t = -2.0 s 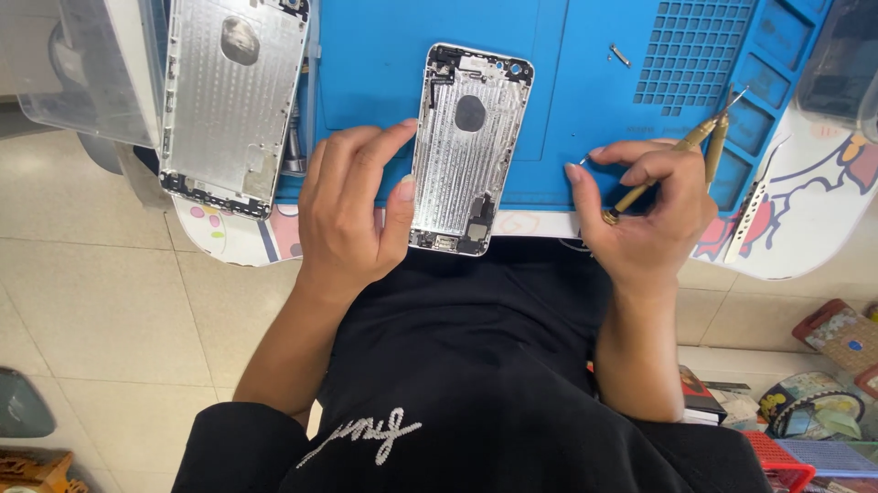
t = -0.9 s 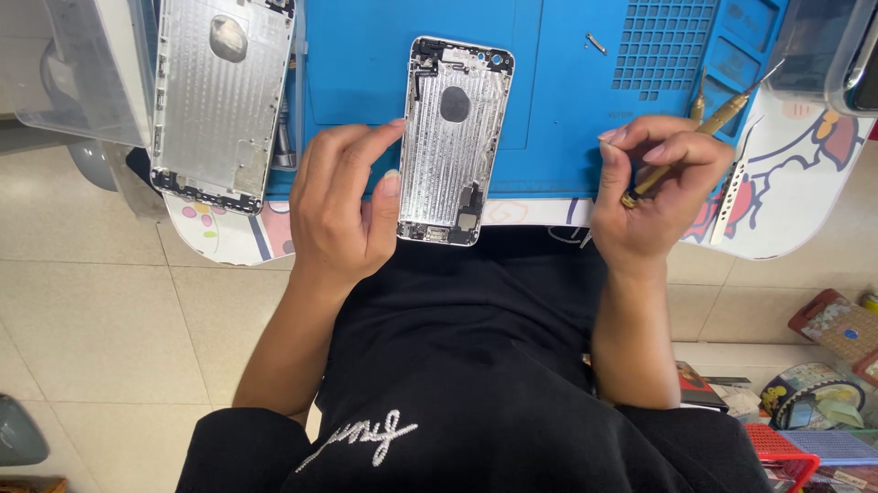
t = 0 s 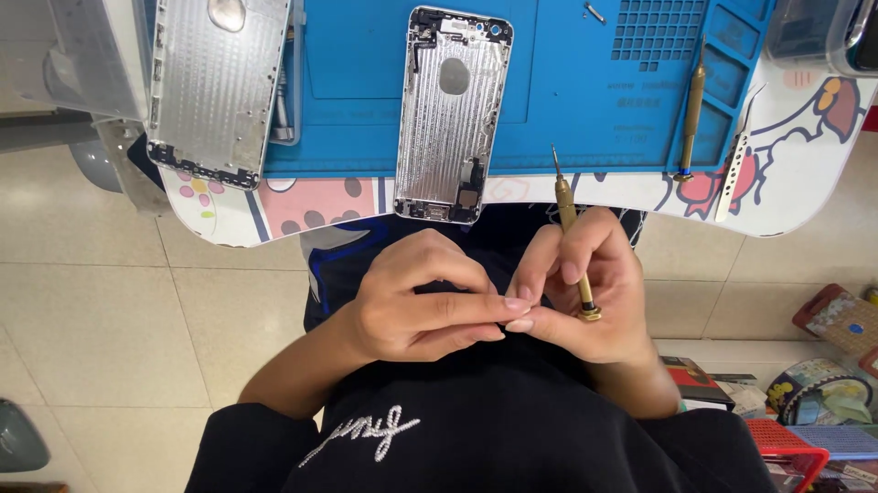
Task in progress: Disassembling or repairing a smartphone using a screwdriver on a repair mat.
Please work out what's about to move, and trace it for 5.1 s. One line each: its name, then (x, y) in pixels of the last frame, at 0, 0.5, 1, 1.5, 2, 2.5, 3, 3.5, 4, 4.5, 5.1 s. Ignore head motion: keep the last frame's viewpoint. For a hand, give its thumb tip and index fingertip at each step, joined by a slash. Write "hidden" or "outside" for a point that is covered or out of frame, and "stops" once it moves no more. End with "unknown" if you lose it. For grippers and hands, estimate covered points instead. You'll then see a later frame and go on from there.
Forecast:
silver phone back housing: (450, 116) (450, 116) (450, 116) (450, 116) (447, 120) (444, 115) (465, 221) (493, 278) (483, 289) stops
brass precision screwdriver: (572, 237) (551, 230) (557, 238) (606, 213) (591, 212) (586, 219) (617, 250) (648, 276) (516, 250) stops
tiny metal bracket: (513, 315) (491, 303) (486, 305) (533, 263) (520, 264) (515, 266) (538, 312) (536, 300) (455, 278) hidden hidden
left hand: (505, 334)/(513, 307) (477, 322)/(474, 303) (486, 322)/(486, 302) (474, 204)/(436, 134) (500, 205)/(421, 78) (459, 192)/(402, 71) (451, 315)/(434, 143) (432, 231)/(508, 225) (446, 242)/(514, 222) stops
right hand: (521, 314)/(577, 266) (511, 301)/(529, 277) (487, 308)/(494, 293) (537, 262)/(544, 257) (527, 261)/(534, 257) (522, 264)/(531, 259) (541, 305)/(549, 297) (544, 298)/(560, 291) (467, 285)/(465, 273) (468, 282)/(466, 267) (467, 279)/(467, 266)

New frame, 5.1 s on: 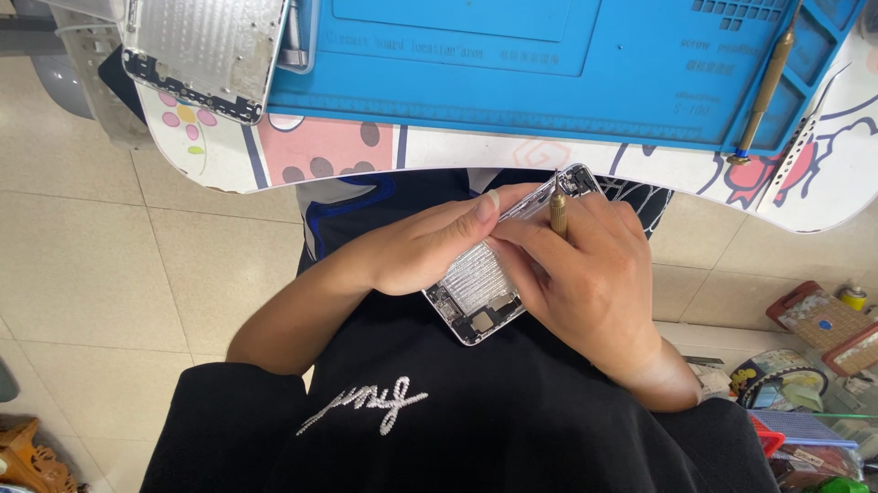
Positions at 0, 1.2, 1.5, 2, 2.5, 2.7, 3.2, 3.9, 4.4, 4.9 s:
silver phone back housing: (502, 260) (583, 267) (589, 253) (593, 252) (606, 250) (605, 252) (597, 250) (554, 228) (522, 84) (534, 65)
brass precision screwdriver: (558, 219) (732, 147) (748, 141) (758, 146) (761, 131) (769, 131) (769, 124) (789, 192) (784, 135) (778, 52)
left hand: (488, 197)/(550, 187) (516, 200)/(573, 196) (512, 228)/(553, 188) (513, 233)/(554, 193) (516, 231)/(562, 193) (513, 228)/(554, 196) (510, 221)/(548, 194) (491, 203)/(525, 178) (453, 79)/(479, 40) (462, 54)/(487, 13)
right hand: (496, 243)/(500, 229) (694, 328)/(634, 132) (673, 292)/(645, 120) (666, 290)/(645, 124) (711, 273)/(653, 116) (721, 270)/(652, 112) (745, 263)/(646, 103) (689, 307)/(846, 101) outside/(775, 102) (763, 37)/(755, 30)

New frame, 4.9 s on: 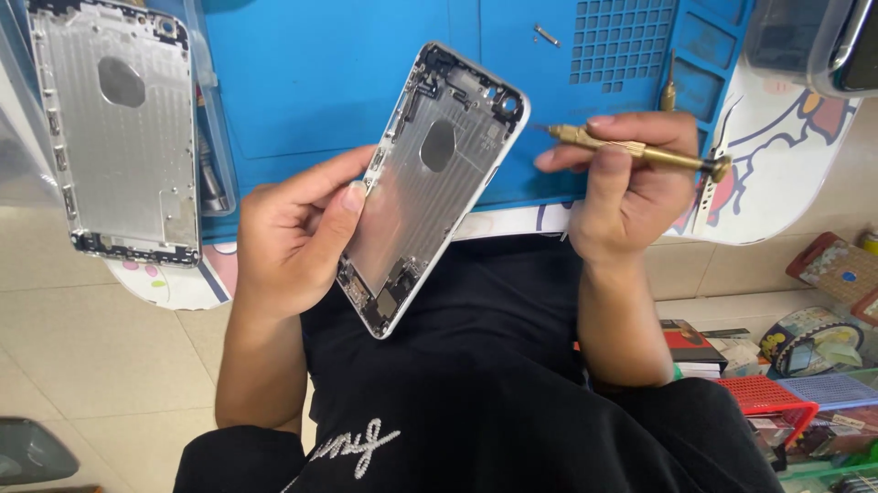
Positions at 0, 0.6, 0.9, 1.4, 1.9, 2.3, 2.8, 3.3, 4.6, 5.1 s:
silver phone back housing: (424, 185) (423, 197) (420, 198) (421, 197) (422, 199) (423, 199) (423, 198) (423, 197) (432, 204) (430, 207)
brass precision screwdriver: (631, 149) (640, 132) (636, 134) (631, 131) (620, 128) (619, 127) (615, 126) (613, 126) hidden (544, 230)
left hand: (358, 190)/(373, 148) (360, 191)/(374, 150) (359, 193)/(373, 153) (359, 192)/(373, 151) (360, 192)/(373, 151) (361, 191)/(374, 152) (362, 192)/(374, 152) (360, 190)/(373, 152) (360, 208)/(383, 166) (357, 211)/(379, 169)
right hand: (610, 146)/(614, 123) (625, 122)/(607, 118) (625, 126)/(604, 120) (614, 119)/(592, 117) (594, 116)/(582, 113) (591, 114)/(578, 113) (588, 112)/(578, 113) (586, 113)/(574, 117) (541, 237)/(511, 177) (539, 236)/(537, 184)

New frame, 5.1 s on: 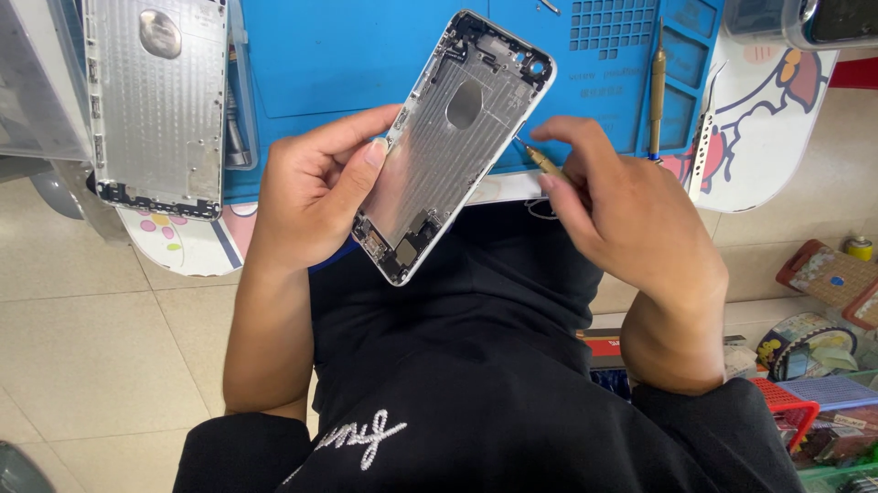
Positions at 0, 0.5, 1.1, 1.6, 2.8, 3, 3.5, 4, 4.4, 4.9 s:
silver phone back housing: (447, 147) (446, 133) (447, 131) (446, 130) (448, 132) (447, 133) (450, 130) stops
brass precision screwdriver: (554, 171) (573, 94) (590, 83) (622, 116) (607, 109) (607, 109) (587, 136) (552, 158) (558, 157) (635, 149)
left hand: (379, 149)/(401, 110) (379, 136)/(397, 98) stops
right hand: (549, 178)/(546, 125) (549, 125)/(544, 114) (556, 121)/(561, 101) (588, 126)/(580, 104) (589, 98)/(573, 104) (591, 99)/(574, 105) (562, 123)/(559, 105) (546, 170)/(535, 116) (553, 162)/(548, 115) (604, 239)/(614, 150)

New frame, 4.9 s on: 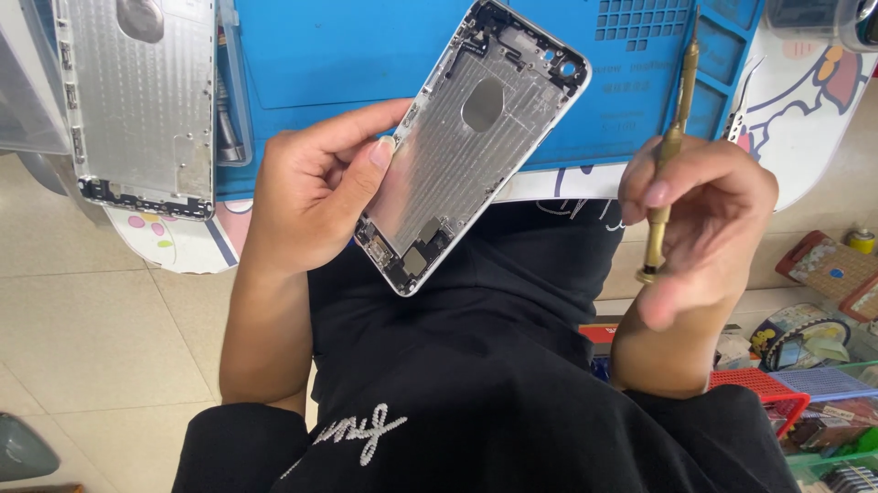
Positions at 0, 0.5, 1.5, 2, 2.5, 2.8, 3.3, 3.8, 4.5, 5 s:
silver phone back housing: (464, 144) (464, 140) (456, 145) (455, 144) (457, 143) (456, 142) (458, 139) (459, 136) (479, 174) (473, 157)
brass precision screwdriver: (664, 185) (672, 140) (634, 114) (631, 114) (618, 142) (591, 162) (585, 163) (589, 162) (654, 229) (516, 212)
left hand: (386, 148)/(406, 108) (388, 141)/(408, 101) (384, 138)/(395, 101) (383, 138)/(395, 101) (384, 138)/(399, 100) (385, 138)/(399, 100) (385, 135)/(399, 98) (384, 135)/(401, 96) (408, 159)/(437, 123) (421, 160)/(443, 115)
right hand: (623, 279)/(639, 182) (650, 140)/(613, 116) (600, 98)/(583, 104) (600, 96)/(582, 105) (575, 124)/(568, 117) (543, 140)/(550, 125) (536, 145)/(542, 134) (543, 142)/(547, 133) (618, 198)/(637, 175) (469, 188)/(471, 175)

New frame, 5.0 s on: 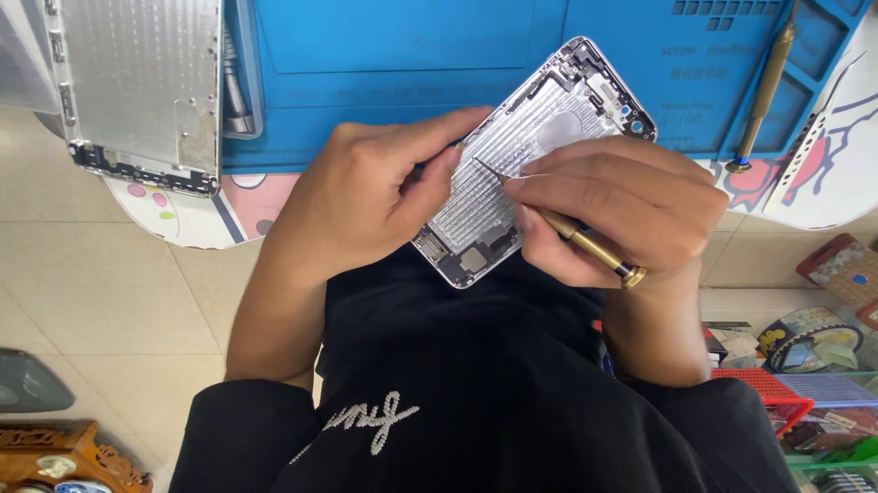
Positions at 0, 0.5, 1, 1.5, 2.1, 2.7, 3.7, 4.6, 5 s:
silver phone back housing: (516, 153) (520, 145) (526, 141) (529, 140) (529, 139) (524, 115) (504, 125) (505, 127) (508, 113)
brass precision screwdriver: (565, 226) (563, 204) (560, 202) (555, 200) (554, 201) (729, 187) (671, 207) (660, 161) (752, 143)
left hand: (457, 151)/(487, 102) (462, 150)/(492, 102) (465, 146)/(491, 98) (465, 145)/(492, 98) (462, 145)/(488, 98) (441, 119)/(466, 69) (410, 122)/(439, 76) (414, 125)/(442, 78) (418, 108)/(443, 68)
right hand: (512, 192)/(517, 179) (515, 171)/(522, 159) (518, 171)/(525, 161) (518, 173)/(520, 160) (513, 171)/(516, 158) (694, 162)/(711, 151) (649, 188)/(658, 149) (655, 184)/(665, 143) (709, 157)/(708, 122)

